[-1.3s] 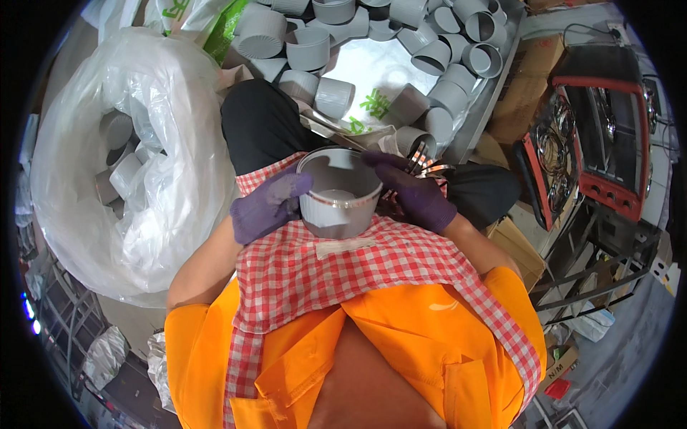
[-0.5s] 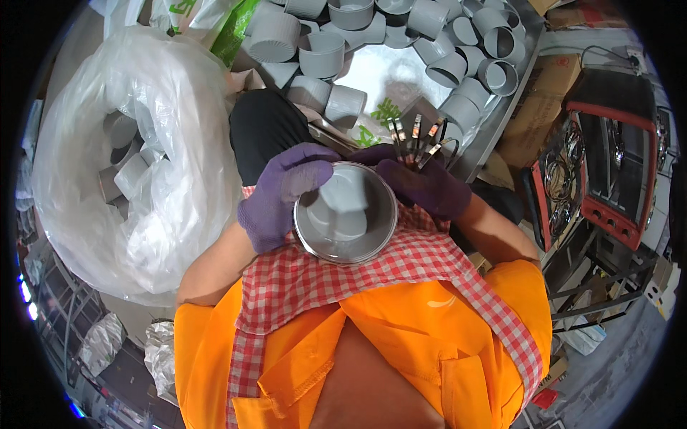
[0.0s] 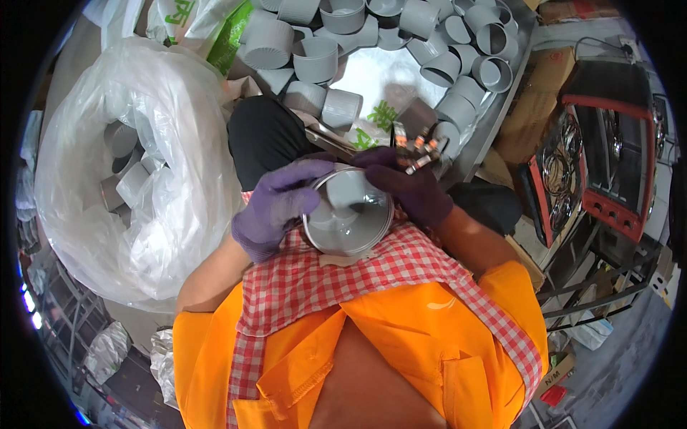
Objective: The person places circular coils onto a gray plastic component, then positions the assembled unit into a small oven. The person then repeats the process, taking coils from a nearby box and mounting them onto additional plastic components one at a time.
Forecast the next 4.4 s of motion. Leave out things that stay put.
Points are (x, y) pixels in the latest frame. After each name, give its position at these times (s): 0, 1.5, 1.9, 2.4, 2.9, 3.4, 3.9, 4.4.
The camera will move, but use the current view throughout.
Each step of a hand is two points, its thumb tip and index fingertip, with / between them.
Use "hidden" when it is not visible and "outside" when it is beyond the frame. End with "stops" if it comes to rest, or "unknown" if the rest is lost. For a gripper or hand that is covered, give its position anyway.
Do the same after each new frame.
gray plastic cup: (347, 212) (126, 156) (126, 156) (126, 156) (126, 156) hidden hidden hidden
gray plastic cup: (415, 116) (332, 194) (335, 206) (337, 211) (353, 212) (132, 150) (144, 169) (144, 169)
gray plastic cup: (341, 109) (341, 109) (341, 109) (341, 109) (341, 109) (344, 110) (325, 186) (330, 218)
bunch of shiny metal rings: (416, 149) (390, 131) (409, 157) (430, 203) (412, 149) (397, 113) (389, 125) (418, 191)
left hand: (320, 194)/(334, 168) (340, 140)/(357, 122) (319, 169)/(325, 159) (316, 181)/(327, 174) (328, 180)/(337, 178) (123, 173)/(100, 160) (346, 129)/(365, 112) (315, 199)/(326, 183)
right hand: (366, 173)/(356, 163) (359, 177)/(342, 164) (369, 186)/(352, 186) (366, 198)/(359, 190) (364, 172)/(347, 169) (359, 107)/(368, 115) (353, 171)/(342, 163) (355, 209)/(343, 190)

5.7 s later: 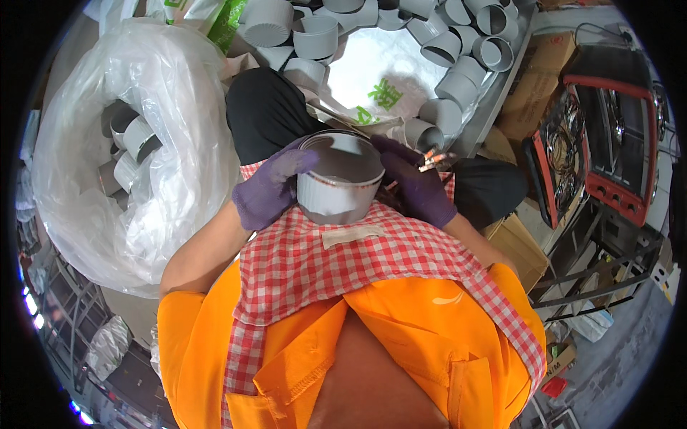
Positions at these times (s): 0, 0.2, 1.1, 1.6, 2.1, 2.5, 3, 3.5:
gray plastic cup: (339, 178) (343, 184) (113, 170) stops
gray plastic cup: (423, 135) (423, 135) (377, 88) (329, 184) (310, 186) (313, 183) (331, 185) (157, 128)
bunch of shiny metal rings: (433, 161) (403, 129) (443, 105) (414, 127) (398, 155) (405, 187) (389, 133) (426, 77)
left hand: (317, 155)/(340, 146) (317, 174)/(334, 153) (319, 109)/(329, 86) (323, 144)/(332, 129) (298, 154)/(306, 148) (294, 153)/(308, 142) (308, 169)/(321, 145) (119, 137)/(125, 112)
right hand: (382, 163)/(370, 143) (375, 148)/(357, 143) (399, 118)/(386, 108) (366, 175)/(350, 162) (350, 171)/(342, 158) (347, 177)/(341, 167) (360, 146)/(342, 141) (392, 91)/(390, 87)

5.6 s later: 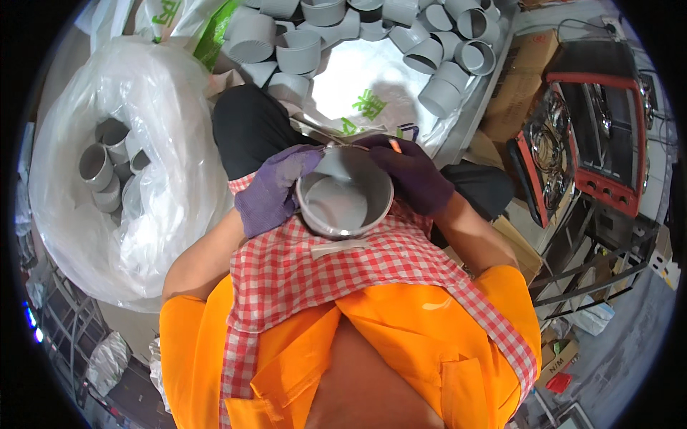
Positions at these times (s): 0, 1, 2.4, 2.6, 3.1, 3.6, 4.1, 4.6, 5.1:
gray plastic cup: (440, 97) (450, 83) (356, 194) (359, 201) (374, 206) (244, 57) hidden hidden hidden
bunch of shiny metal rings: (391, 144) (453, 97) hidden hidden hidden hidden hidden hidden hidden
bunch of shiny metal rings: hidden hidden (616, 133) (616, 133) (616, 133) (616, 133) (604, 128) (601, 133) (609, 223)
left hand: (320, 187)/(330, 160) (204, 112)/(184, 84) (354, 164)/(364, 150) (356, 167)/(363, 158) (368, 183)/(369, 167) (175, 58)/(184, 43) (260, 73)/(266, 46) (328, 82)/(337, 63) (327, 81)/(339, 64)
right hand: (375, 152)/(357, 148) (432, 98)/(436, 96) (381, 165)/(366, 150) (378, 171)/(363, 157) (393, 184)/(376, 165) (511, 119)/(514, 107) (597, 123)/(607, 125) (594, 126)/(596, 129) (604, 203)/(604, 201)

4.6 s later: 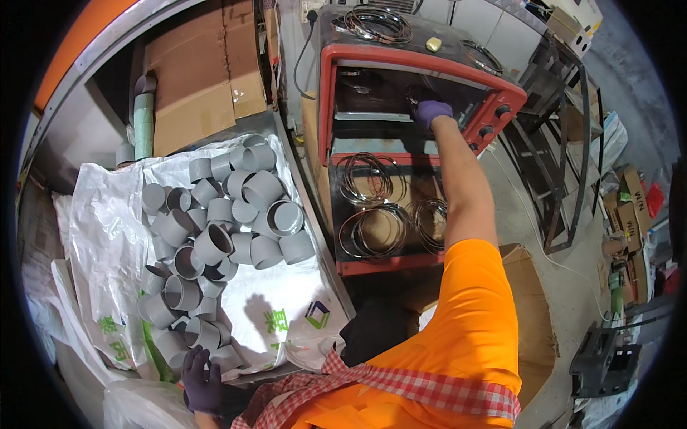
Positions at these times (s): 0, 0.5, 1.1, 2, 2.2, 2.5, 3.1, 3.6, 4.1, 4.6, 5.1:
gray plastic cup: (202, 335) (202, 335) (202, 335) (202, 335) (202, 335) (202, 335) (202, 335) outside outside outside outside
bunch of shiny metal rings: (423, 100) (512, 172) (473, 224) (465, 189) (462, 179) (457, 162) (195, 317) (207, 405) outside (225, 417) (247, 407)
bunch of shiny metal rings: (430, 225) (430, 225) (441, 215) (450, 122) (445, 109) hidden hidden hidden hidden hidden hidden
left hand: (214, 370)/(207, 355) (214, 369)/(209, 354) (227, 366)/(223, 352) (236, 367)/(229, 353) (237, 367)/(230, 352) (235, 374)/(229, 360) (236, 420)/(227, 410) (202, 387)/(196, 372) (214, 411)/(207, 412) (225, 423)/(217, 421) (252, 423)/(250, 416)
right hand: (413, 107)/(420, 102) (485, 167)/(483, 164) (442, 244)/(452, 237) (418, 112)/(428, 115) (419, 106)/(428, 112) (406, 158)/(402, 153) (209, 338)/(211, 325) (252, 420)/(253, 414) outside (249, 423)/(249, 418) (281, 426)/(272, 419)

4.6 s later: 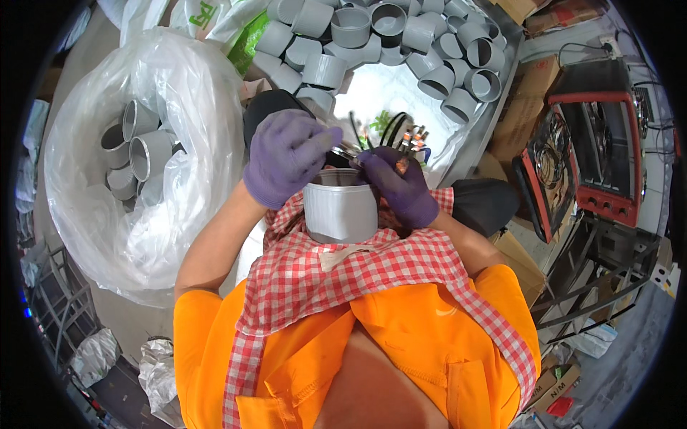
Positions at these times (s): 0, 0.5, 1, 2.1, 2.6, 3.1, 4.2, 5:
gray plastic cup: (340, 206) (342, 203) (363, 185) (358, 192) (98, 161) (123, 162) (123, 162) hidden
gray plastic cup: (324, 71) (324, 71) (324, 71) (324, 71) (322, 73) (342, 187) (340, 203) hidden
gray plastic cup: (350, 27) (350, 27) (350, 27) (350, 27) (350, 27) (350, 27) (350, 27) (351, 77)
bunch of shiny metal rings: (399, 137) (411, 154) (423, 165) (364, 139) (347, 49) (369, 114) (349, 141) (365, 67)
left hand: (317, 148)/(328, 135) (327, 176)/(332, 168) (347, 174)/(359, 162) (336, 170)/(343, 161) (115, 163)/(91, 152) (326, 129)/(343, 110) (324, 194)/(332, 163) (263, 145)/(261, 115)
right hand: (363, 171)/(354, 167) (366, 205)/(365, 190) (389, 181)/(387, 162) (363, 151)/(355, 158) (326, 60)/(336, 64) (362, 148)/(349, 143) (351, 152)/(336, 155) (351, 92)/(357, 91)

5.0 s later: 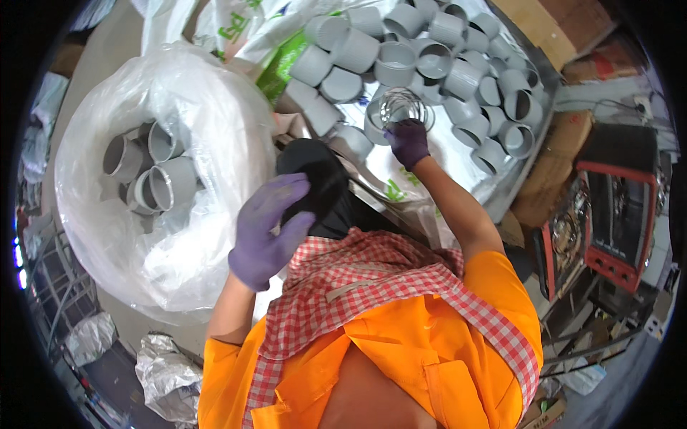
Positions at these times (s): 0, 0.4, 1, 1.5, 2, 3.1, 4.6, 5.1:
gray plastic cup: (388, 118) (387, 257) (375, 282) (369, 267) (378, 262) (147, 143) stops
gray plastic cup: (350, 143) (350, 143) (350, 143) (350, 143) (350, 143) (369, 139) (369, 265) (379, 256)
bunch of shiny metal rings: (404, 109) (437, 196) (415, 224) (439, 215) (436, 226) (398, 120) (415, 215) (440, 220)
left hand: (302, 217)/(302, 188) (401, 197)/(413, 170) (357, 252)/(362, 241) (351, 239)/(355, 225) (368, 242)/(386, 233) (246, 209)/(231, 177) (351, 250)/(358, 237) (365, 240)/(383, 231)
right hand: (386, 134)/(392, 134) (421, 241)/(415, 231) (401, 260)/(390, 248) (399, 251)/(392, 237) (414, 245)/(407, 229) (380, 129)/(380, 123) (393, 254)/(384, 246) (416, 239)/(406, 221)

